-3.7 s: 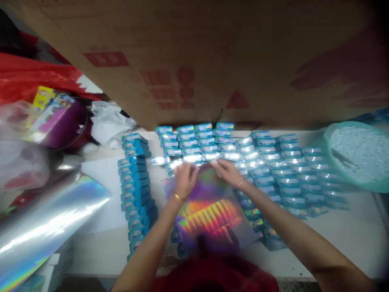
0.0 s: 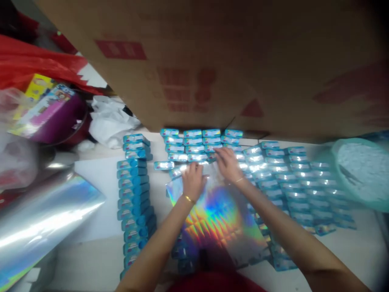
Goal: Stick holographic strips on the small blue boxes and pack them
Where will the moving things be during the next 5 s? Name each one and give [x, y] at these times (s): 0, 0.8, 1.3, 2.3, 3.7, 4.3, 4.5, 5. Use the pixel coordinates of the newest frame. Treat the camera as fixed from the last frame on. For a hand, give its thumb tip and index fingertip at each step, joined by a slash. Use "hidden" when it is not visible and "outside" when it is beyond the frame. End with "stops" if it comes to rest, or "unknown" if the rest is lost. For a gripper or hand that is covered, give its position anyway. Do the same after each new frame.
holographic sticker sheet: [216, 215] [213, 214] [213, 218] [211, 218] [206, 213] [206, 213] [206, 213] [210, 218]
left hand: [207, 173]/[203, 170] [223, 186]/[222, 185] [217, 173]/[219, 167] [217, 175]/[219, 169] [128, 157]/[126, 160] [133, 157]/[114, 148] [135, 157]/[114, 148] [206, 171]/[205, 164]
right hand: [215, 155]/[210, 149] [219, 159]/[222, 166] [218, 161]/[222, 169] [219, 161]/[223, 170] [146, 152]/[149, 157] [149, 154]/[149, 155] [150, 161]/[149, 163] [210, 154]/[208, 155]

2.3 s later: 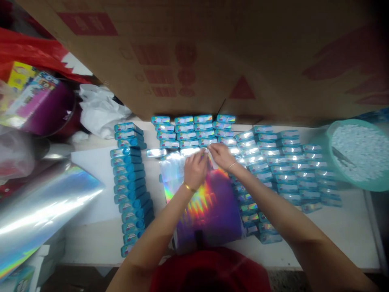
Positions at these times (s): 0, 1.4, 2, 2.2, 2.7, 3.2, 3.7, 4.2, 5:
holographic sticker sheet: [202, 201] [196, 196] [196, 196] [196, 196] [200, 200] stops
holographic strip: hidden hidden hidden hidden hidden hidden [200, 182] [140, 167] [125, 154]
left hand: [207, 160]/[209, 155] [119, 146]/[118, 149] [126, 146]/[106, 138] [127, 146]/[106, 138] [195, 156]/[195, 151] [205, 156]/[206, 155] [199, 179]/[197, 180] [127, 167]/[125, 169] [120, 155]/[104, 153]
right hand: [208, 147]/[212, 155] [137, 141]/[140, 146] [141, 143]/[141, 144] [142, 150]/[142, 152] [198, 140]/[197, 141] [208, 150]/[209, 153] [207, 151]/[206, 148] [145, 162]/[151, 169] [137, 153]/[136, 154]

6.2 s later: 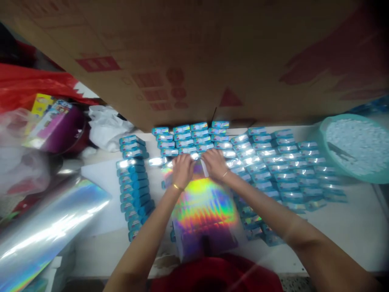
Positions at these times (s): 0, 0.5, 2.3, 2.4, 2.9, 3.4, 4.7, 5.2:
holographic strip: hidden [207, 175] [129, 172] stops
left hand: [195, 162]/[194, 161] [205, 182]/[207, 182] [126, 173]/[108, 175] [125, 173]/[108, 174] [187, 169]/[189, 163] [198, 163]/[197, 163] [122, 185]/[121, 187] [127, 181]/[116, 181]
right hand: [202, 158]/[202, 160] [204, 155]/[204, 158] [141, 179]/[136, 170] [143, 186]/[139, 175] [199, 162]/[196, 158] [203, 158]/[204, 158] [138, 178]/[142, 183] [143, 178]/[141, 173]

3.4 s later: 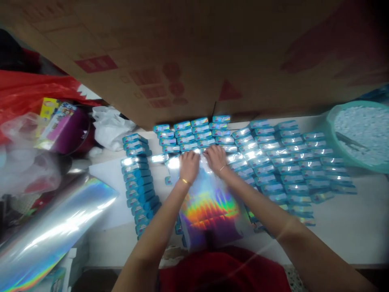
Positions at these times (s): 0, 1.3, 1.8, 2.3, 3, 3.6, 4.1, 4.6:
holographic strip: hidden hidden hidden hidden hidden [196, 179] [149, 194] [138, 185]
left hand: [199, 158]/[199, 158] [127, 182]/[127, 184] [132, 178]/[122, 178] [132, 175]/[118, 172] [195, 160]/[197, 158] [196, 180]/[195, 180] [143, 195]/[141, 198] [132, 186]/[131, 188]
right hand: [204, 153]/[205, 153] [142, 175]/[145, 179] [147, 175]/[145, 170] unknown

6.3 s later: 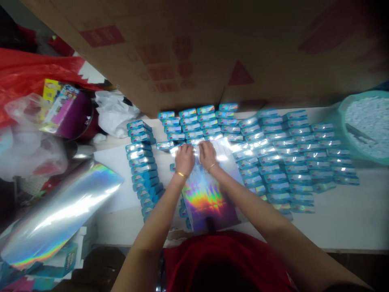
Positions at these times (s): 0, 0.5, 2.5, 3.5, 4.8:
left hand: [193, 151]/[195, 150] [194, 150]/[195, 152] [134, 181]/[121, 182] [185, 153]/[187, 149] [142, 196]/[142, 197]
right hand: [201, 147]/[197, 146] [196, 147]/[196, 150] [149, 191]/[142, 182] [193, 147]/[193, 150] [156, 190]/[161, 195]

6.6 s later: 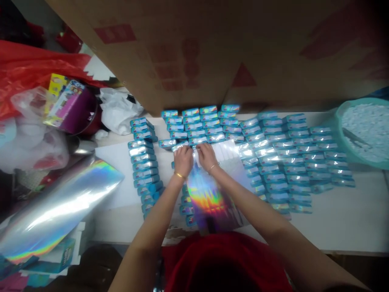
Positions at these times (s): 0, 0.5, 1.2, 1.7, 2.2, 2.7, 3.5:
holographic strip: hidden hidden [158, 192] [147, 195] [146, 191] stops
left hand: [193, 153]/[193, 153] [193, 155]/[194, 156] [151, 196]/[147, 200] [143, 194]/[141, 197] [146, 190]/[137, 189] [144, 186]/[126, 182] [187, 159]/[188, 157]
right hand: [199, 150]/[195, 149] [200, 149]/[195, 148] [177, 179]/[175, 178] [157, 190]/[161, 194] [161, 188]/[159, 185] [159, 192]/[156, 190] [193, 152]/[194, 156]

